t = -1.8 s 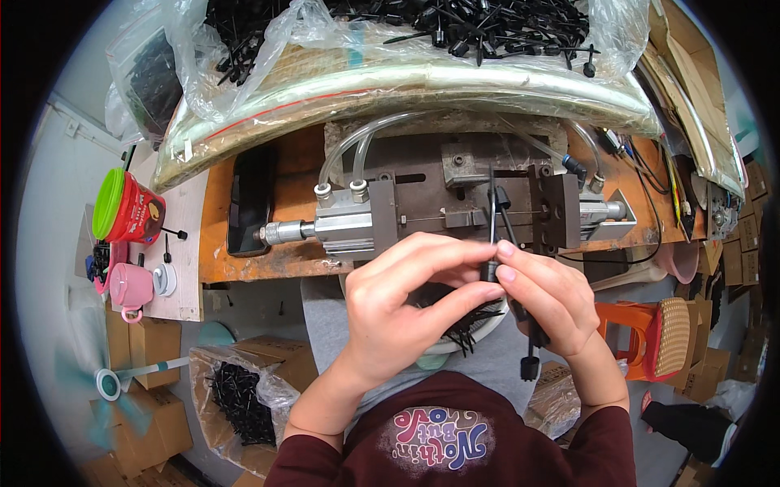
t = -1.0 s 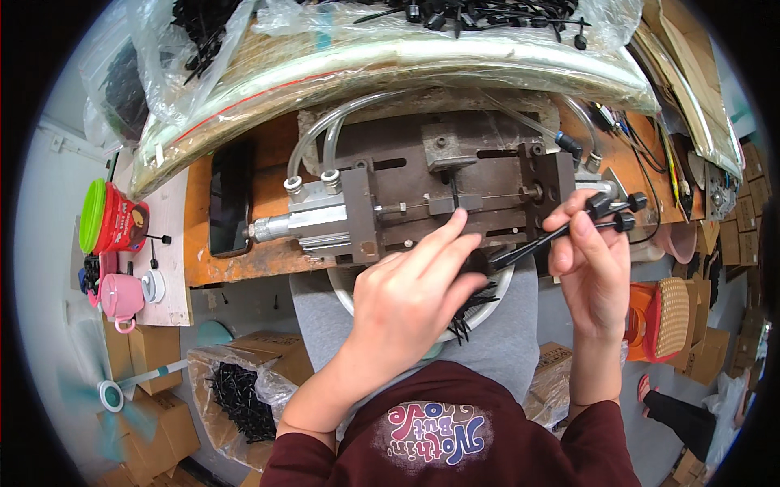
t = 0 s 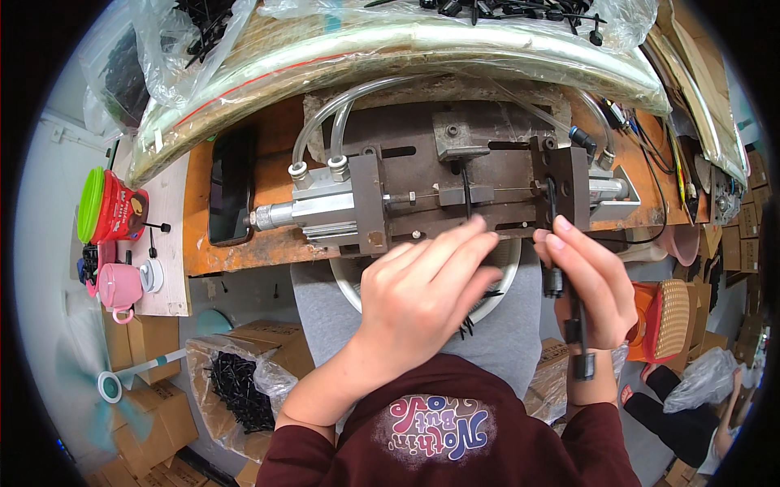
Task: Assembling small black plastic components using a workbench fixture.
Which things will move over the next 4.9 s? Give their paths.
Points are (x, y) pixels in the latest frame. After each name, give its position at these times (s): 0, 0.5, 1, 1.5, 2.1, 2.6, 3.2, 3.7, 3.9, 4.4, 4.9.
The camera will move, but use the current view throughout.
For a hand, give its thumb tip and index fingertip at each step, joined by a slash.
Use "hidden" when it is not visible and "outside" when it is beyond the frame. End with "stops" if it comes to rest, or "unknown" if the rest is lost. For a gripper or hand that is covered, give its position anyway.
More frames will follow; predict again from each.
bunch of black plastic pins: (567, 292) (607, 281) (562, 302) hidden hidden hidden hidden hidden hidden hidden hidden
black plastic pin: hidden (465, 189) (467, 206) hidden hidden hidden hidden hidden hidden hidden hidden
black plastic pin: hidden hidden hidden (580, 267) (527, 226) (469, 179) hidden hidden hidden hidden hidden
white basket of black parts: (427, 286) (427, 286) (427, 286) (427, 286) (427, 286) (419, 286) (423, 279) (423, 271) (425, 264) (430, 255) (430, 255)
left hand: (489, 282)/(488, 246) (470, 279)/(475, 249) (498, 311)/(505, 260) (478, 274)/(475, 246) (477, 275)/(476, 249) (440, 353)/(436, 338) (411, 333)/(414, 326) (416, 338)/(422, 328) (412, 339)/(420, 327) (403, 336)/(407, 324) (401, 334)/(409, 321)
right hand: (540, 267)/(548, 235) (558, 241)/(572, 220) (543, 262)/(546, 216) (562, 237)/(564, 194) (516, 274)/(523, 250) (480, 261)/(477, 242) (466, 316)/(477, 275) (425, 256)/(429, 212) (423, 256)/(428, 219) (391, 281)/(391, 255) (393, 278)/(392, 254)

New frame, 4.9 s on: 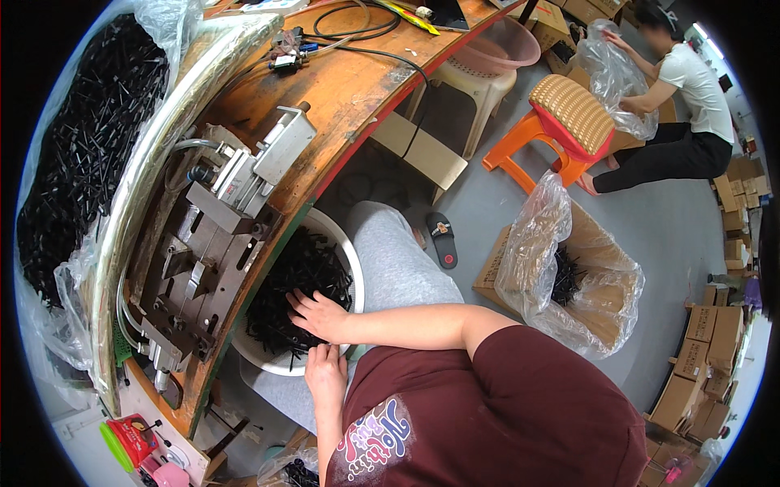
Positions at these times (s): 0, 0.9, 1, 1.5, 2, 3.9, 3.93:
white basket of black parts: (299, 292) (293, 279) (294, 279) (292, 318) stops
bunch of black plastic pins: hidden hidden hidden hidden hidden (123, 247) (129, 272)
left hand: (340, 359)/(335, 346) (334, 341)/(322, 331) (331, 340)/(322, 331) (298, 472)/(280, 449) outside (147, 326)/(97, 310) (163, 319)/(114, 290)
right hand: (305, 326)/(289, 312) (321, 337)/(303, 320) (321, 339)/(304, 323) (333, 334)/(308, 321) (263, 335)/(229, 335) (94, 215)/(98, 210) (106, 247)/(110, 241)

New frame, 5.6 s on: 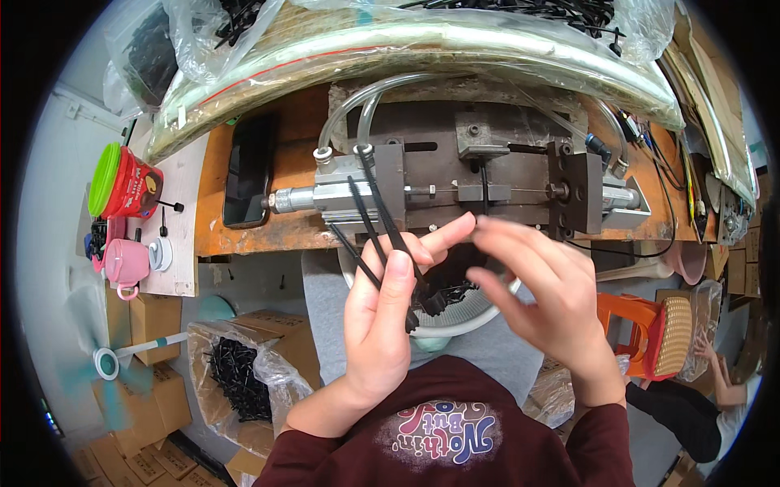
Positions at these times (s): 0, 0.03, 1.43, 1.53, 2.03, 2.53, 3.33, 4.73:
bunch of black plastic pins: (388, 250) (389, 250) (404, 256) (404, 255) (432, 272) (410, 268) hidden hidden
black plastic pin: hidden hidden hidden hidden (489, 243) (483, 173) hidden hidden
black plastic pin: hidden hidden hidden hidden hidden hidden (432, 242) (486, 165)
left hand: (394, 253)/(426, 256) (399, 253)/(431, 258) (416, 273)/(451, 274) (416, 273)/(450, 264) (447, 271)/(472, 244) (341, 236)/(452, 252) (442, 306)/(423, 206) (498, 252)/(498, 200)
right hand: (493, 279)/(486, 243) (487, 292)/(482, 257) (495, 259)/(497, 240) (494, 260)/(496, 241) (489, 296)/(496, 271) (493, 258)/(493, 235) (490, 260)/(493, 242) outside/(534, 8)

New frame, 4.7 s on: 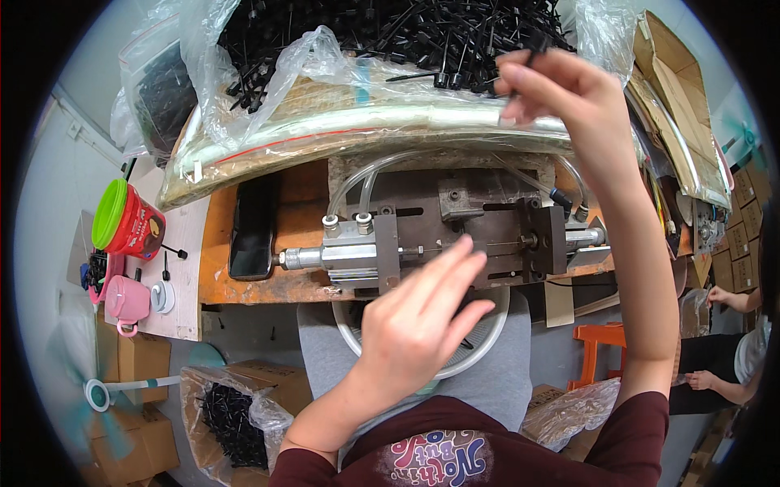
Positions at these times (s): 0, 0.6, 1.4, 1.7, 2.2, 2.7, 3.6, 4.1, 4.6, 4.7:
black plastic pin: (526, 63) (459, 261) (463, 234) (463, 232) (466, 260) hidden hidden hidden hidden hidden
bunch of black plastic pins: hidden hidden (512, 83) (508, 89) (602, 55) (548, 247) (526, 301) (534, 295) (540, 302) (521, 323)
black plastic pin: hidden hidden hidden hidden hidden hidden hidden (472, 277) (463, 239) (463, 244)
left hand: (477, 302)/(475, 260) (456, 301)/(446, 256) (467, 306)/(466, 286) (467, 306)/(465, 287) (476, 336)/(473, 310) (459, 306)/(472, 251) (488, 331)/(487, 298) (465, 338)/(477, 305) (462, 316)/(468, 285) (486, 331)/(491, 286)
right hand: (501, 81)/(501, 88) (477, 233)/(458, 198) (525, 93)/(505, 73) (526, 90)/(514, 75) (598, 53)/(584, 44) (569, 221)/(546, 211) (522, 313)/(525, 284) (525, 287)/(531, 270) (524, 299)/(551, 288) (509, 317)/(521, 305)

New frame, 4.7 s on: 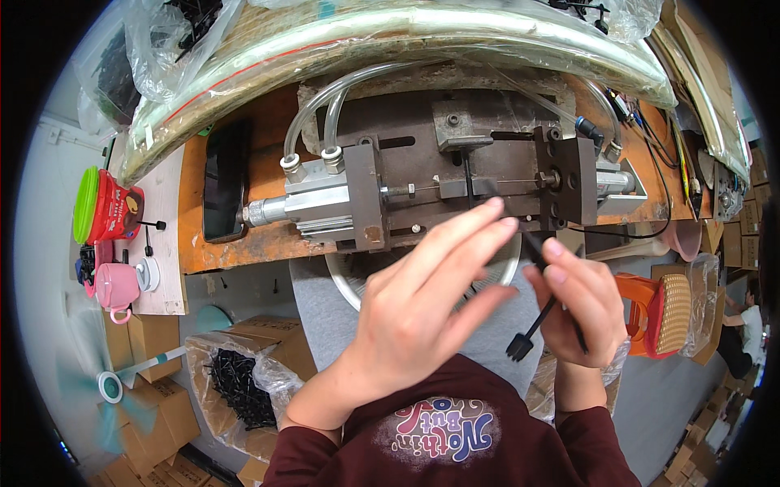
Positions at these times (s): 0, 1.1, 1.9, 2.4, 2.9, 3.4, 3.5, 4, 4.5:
bunch of black plastic pins: (542, 286) (581, 265) hidden hidden hidden hidden hidden hidden hidden
black plastic pin: hidden hidden (625, 241) (518, 227) (467, 169) hidden hidden hidden hidden
black plastic pin: hidden hidden hidden hidden hidden (471, 132) (476, 179) (468, 168) hidden
black plastic pin: hidden hidden hidden hidden hidden hidden hidden (473, 14) (470, 178)
left hand: (498, 292)/(505, 236) (469, 262)/(471, 232) (476, 268)/(472, 242) (495, 244)/(489, 201) outside (468, 235)/(475, 188) (472, 276)/(478, 241) (473, 263)/(471, 240) outside
right hand: (526, 275)/(545, 265) (560, 267)/(568, 251) (692, 268)/(592, 195) (512, 271)/(525, 244) (474, 256)/(481, 241) (506, 9)/outside outside (502, 73)/(491, 41) (486, 268)/(483, 247)

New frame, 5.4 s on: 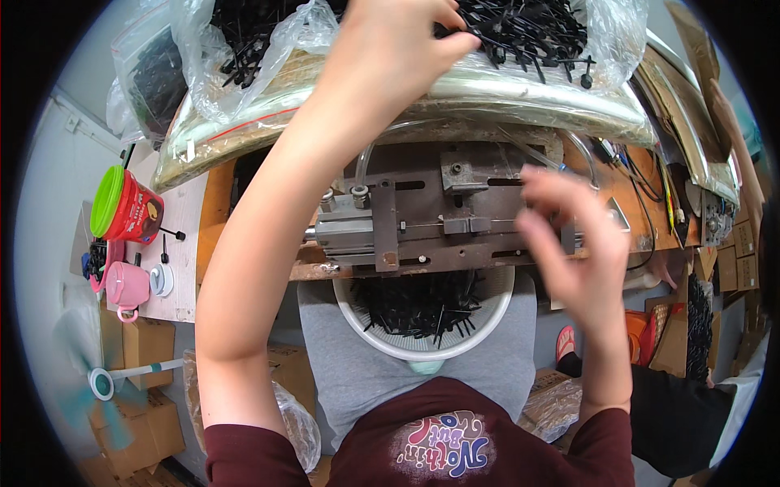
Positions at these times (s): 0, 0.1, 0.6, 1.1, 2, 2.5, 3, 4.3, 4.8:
black plastic pin: (441, 29) (452, 36) (470, 225) (470, 212) hidden hidden hidden hidden hidden
black plastic pin: hidden hidden (478, 44) (529, 172) (471, 213) hidden hidden hidden hidden
bunch of black plastic pins: hidden hidden hidden hidden hidden hidden (464, 55) (538, 214) (577, 240)
black plastic pin: hidden hidden hidden hidden hidden hidden hidden (517, 277) (469, 213)
left hand: (473, 42)/(462, 32) (468, 51)/(462, 37) (469, 302)/(472, 277) (473, 290)/(475, 266) (417, 41)/(422, 34) (470, 298)/(483, 265) (471, 284)/(473, 264) (482, 347)/(496, 313) (474, 286)/(472, 267)
right hand: (523, 219)/(533, 192) (553, 133)/(555, 117) (510, 67)/(514, 62) (532, 222)/(537, 178) (481, 277)/(486, 250) (502, 42)/(489, 29) (475, 56)/(456, 46) (553, 222)/(547, 184) (603, 236)/(592, 206)

